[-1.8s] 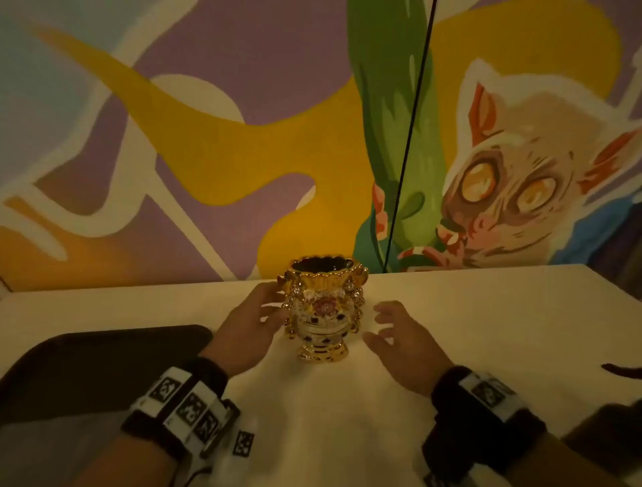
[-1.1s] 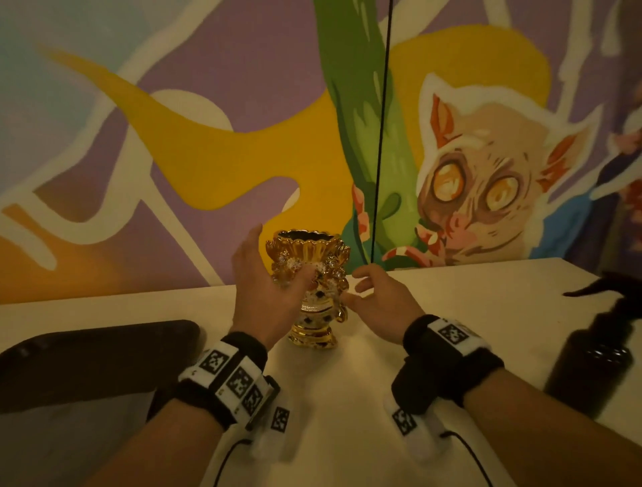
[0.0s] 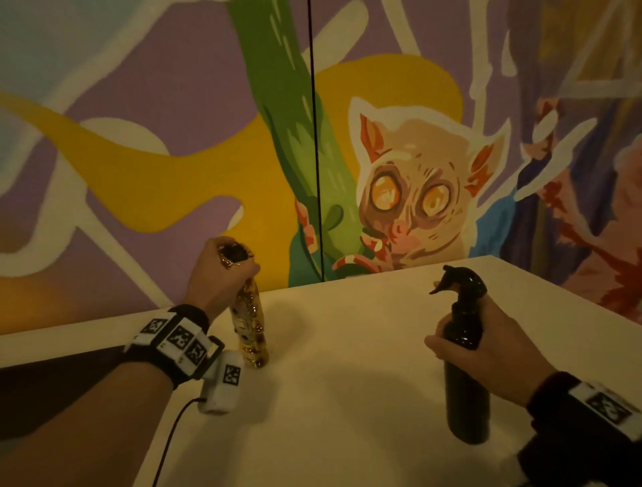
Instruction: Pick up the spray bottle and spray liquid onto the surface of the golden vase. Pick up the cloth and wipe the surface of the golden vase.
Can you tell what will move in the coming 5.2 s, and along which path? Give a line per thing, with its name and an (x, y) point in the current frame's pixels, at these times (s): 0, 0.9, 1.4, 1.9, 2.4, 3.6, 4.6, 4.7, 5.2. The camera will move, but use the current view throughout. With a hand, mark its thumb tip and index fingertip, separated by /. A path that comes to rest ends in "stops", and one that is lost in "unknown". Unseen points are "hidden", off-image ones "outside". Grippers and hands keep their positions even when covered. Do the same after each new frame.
ornate golden vase: (247, 306) (233, 311) (239, 322) (239, 323) (239, 322) (241, 324) (251, 328) stops
black spray bottle: (466, 362) (304, 362) (297, 364) (285, 364) (292, 362) (326, 386) (366, 359) stops
left hand: (257, 263)/(238, 242) (204, 270)/(212, 267) (195, 281)/(204, 281) (200, 279)/(207, 277) (198, 279)/(204, 278) (199, 278)/(212, 275) unknown
right hand: (423, 339)/(441, 310) (254, 334)/(265, 297) (239, 336)/(255, 307) (246, 326)/(253, 301) (251, 335)/(250, 319) (274, 343)/(283, 326) unknown

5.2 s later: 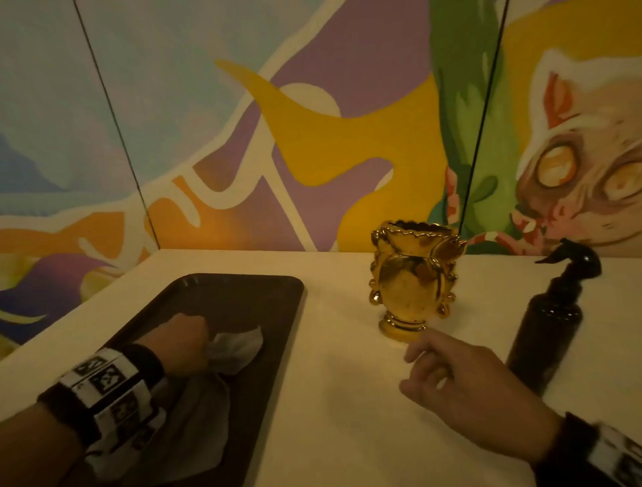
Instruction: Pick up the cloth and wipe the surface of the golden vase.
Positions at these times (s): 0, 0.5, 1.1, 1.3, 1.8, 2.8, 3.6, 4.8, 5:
ornate golden vase: (413, 279) (413, 279) (404, 276) (399, 277) (364, 297) (356, 260) (366, 236) (351, 224) (348, 222)
gray cloth: (278, 339) (364, 361) (458, 319) (459, 306) (403, 237) (407, 238) (380, 214) (404, 241) (408, 246)

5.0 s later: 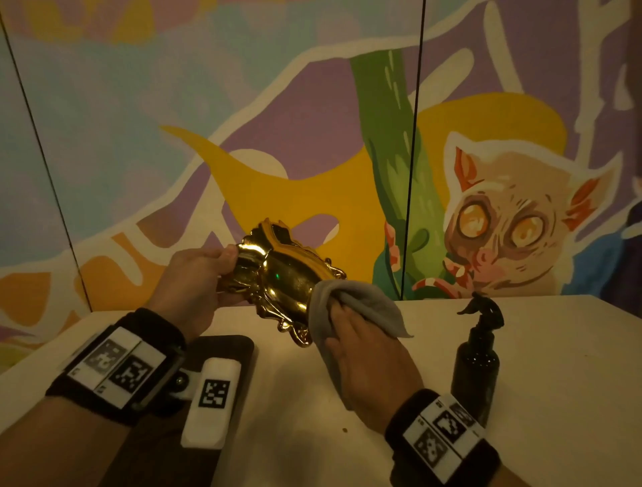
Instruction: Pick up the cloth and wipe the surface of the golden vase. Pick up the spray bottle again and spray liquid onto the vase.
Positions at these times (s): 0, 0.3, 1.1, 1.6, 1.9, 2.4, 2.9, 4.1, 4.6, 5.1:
ornate golden vase: (293, 283) (297, 310) (326, 317) (314, 299) (302, 313) (315, 348) (316, 347) (316, 348) (306, 346) (308, 341)
black spray bottle: (476, 365) (476, 365) (476, 365) (476, 365) (476, 365) (476, 365) (476, 376) (470, 394) (421, 417) (366, 389)
gray cloth: (346, 306) (321, 271) (313, 281) (358, 352) (384, 400) (380, 475) stops
left hand: (235, 251)/(249, 255) (263, 267)/(279, 271) (276, 284)/(295, 288) (279, 257)/(287, 268) (275, 261)/(280, 267) (294, 297)/(288, 308) (291, 294)/(302, 298) (319, 304)/(320, 297) (267, 304)/(273, 307) (265, 300)/(275, 301)
right hand: (327, 340)/(330, 303) (312, 275)/(317, 253) (280, 324)/(288, 274) (349, 393)/(324, 343) (384, 408)/(367, 377) (452, 401)/(464, 396) (453, 369)/(465, 312) (423, 352)/(434, 316) (373, 373)/(360, 330) (324, 347)/(324, 318)

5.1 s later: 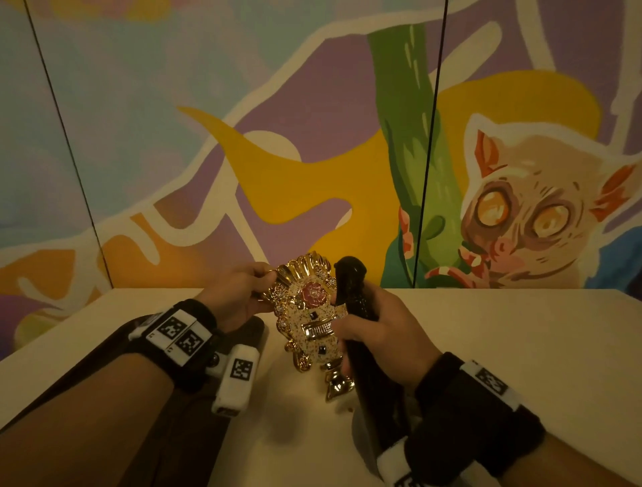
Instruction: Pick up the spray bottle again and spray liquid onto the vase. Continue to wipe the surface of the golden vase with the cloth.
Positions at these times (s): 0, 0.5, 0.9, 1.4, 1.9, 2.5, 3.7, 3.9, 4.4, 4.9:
ornate golden vase: (316, 321) (312, 311) (307, 291) (306, 305) (329, 325) (342, 334) (331, 326) (332, 318) (337, 351) (342, 263)
black spray bottle: (371, 367) (380, 366) (419, 409) (424, 381) (501, 354) (549, 374) (559, 363) stops
gray cloth: (363, 437) (363, 437) (363, 437) (363, 437) (363, 437) (363, 437) (395, 397) (396, 310) (304, 276) (279, 264)
left hand: (275, 279)/(285, 281) (267, 269)/(278, 271) (258, 250)/(270, 249) (258, 254)/(270, 258) (306, 273)/(312, 280) (319, 279)/(330, 286) (299, 274)/(308, 281) (291, 268)/(301, 276) (291, 273)/(303, 274) (272, 256)/(294, 267)
right hand: (331, 325)/(332, 298) (340, 328)/(339, 302) (378, 364)/(373, 337) (380, 332)/(373, 307) (468, 296)/(476, 279) (502, 327)/(515, 309) (390, 391)/(379, 375) (383, 286)/(391, 270) (307, 299)/(306, 295) (287, 305)/(278, 290)

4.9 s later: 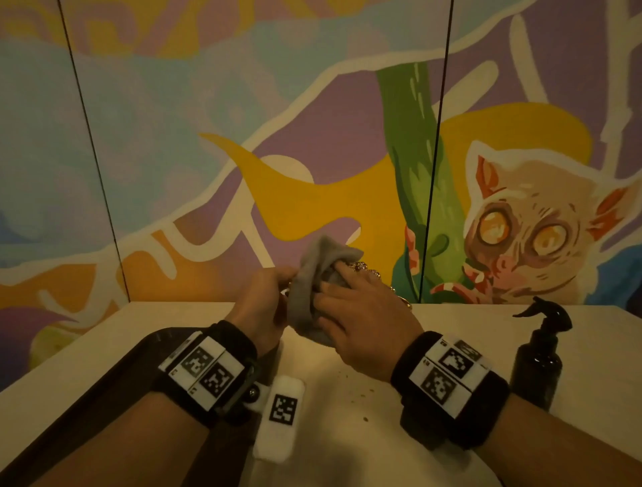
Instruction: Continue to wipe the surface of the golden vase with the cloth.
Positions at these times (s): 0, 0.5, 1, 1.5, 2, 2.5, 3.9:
ornate golden vase: (361, 281) (366, 313) (372, 353) (365, 344) (354, 331) (331, 303) (332, 283)
gray cloth: (317, 283) (326, 269) (337, 278) (366, 279) (383, 302) (386, 329) (322, 299)
left hand: (299, 274)/(317, 284) (316, 253)/(328, 271) (347, 288)/(339, 264) (361, 307)/(341, 314) (321, 263)/(316, 275) (286, 241)/(286, 255) (296, 248)/(293, 266)
right hand: (315, 319)/(305, 305) (316, 293)/(319, 274) (322, 273)/(341, 259) (374, 263)/(371, 279) (378, 279)/(374, 268) (391, 314)/(375, 300) (304, 336)/(304, 301)

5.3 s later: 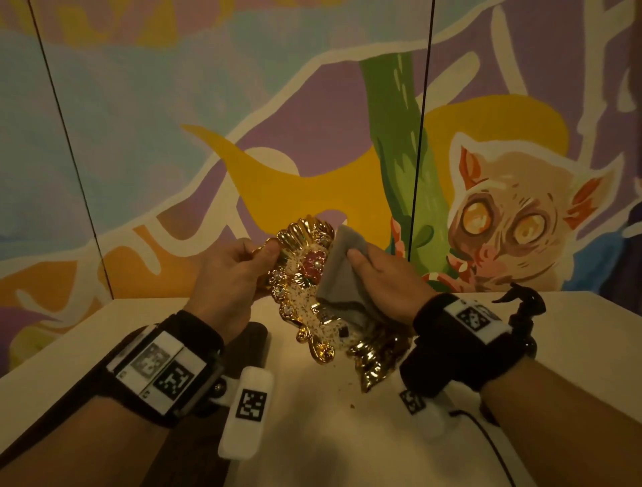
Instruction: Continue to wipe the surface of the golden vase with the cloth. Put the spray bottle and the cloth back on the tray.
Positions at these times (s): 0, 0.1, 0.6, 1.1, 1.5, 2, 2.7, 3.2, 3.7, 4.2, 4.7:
ornate golden vase: (321, 301) (321, 302) (336, 345) (344, 346) (338, 309) (343, 302) (348, 289) (348, 281) stops
black spray bottle: (519, 336) (519, 336) (519, 336) (519, 336) (519, 336) (519, 336) (519, 336) (519, 336) (519, 336) (516, 189) (384, 150)
gray cloth: (347, 281) (351, 282) (358, 287) (397, 288) (407, 349) (386, 390) (382, 359) (390, 338) (404, 332) (400, 349) hidden
left hand: (271, 243)/(274, 252) (272, 245)/(272, 259) (311, 278)/(299, 282) (326, 303)/(317, 299) (321, 270)/(315, 271) (332, 267)/(328, 267) (335, 270)/(332, 266) (338, 270)/(336, 257) (356, 317)/(352, 304) (464, 387)/(451, 358) (393, 336)/(381, 312)
right hand: (349, 248)/(346, 256) (346, 244)/(339, 251) (336, 272)/(340, 251) (384, 253)/(382, 248) (399, 339)/(399, 339) (377, 402)/(371, 371) (376, 396)/(377, 367) (393, 375)/(399, 359) (484, 408)/(496, 405) (492, 359)/(504, 338) (361, 324)/(371, 305)

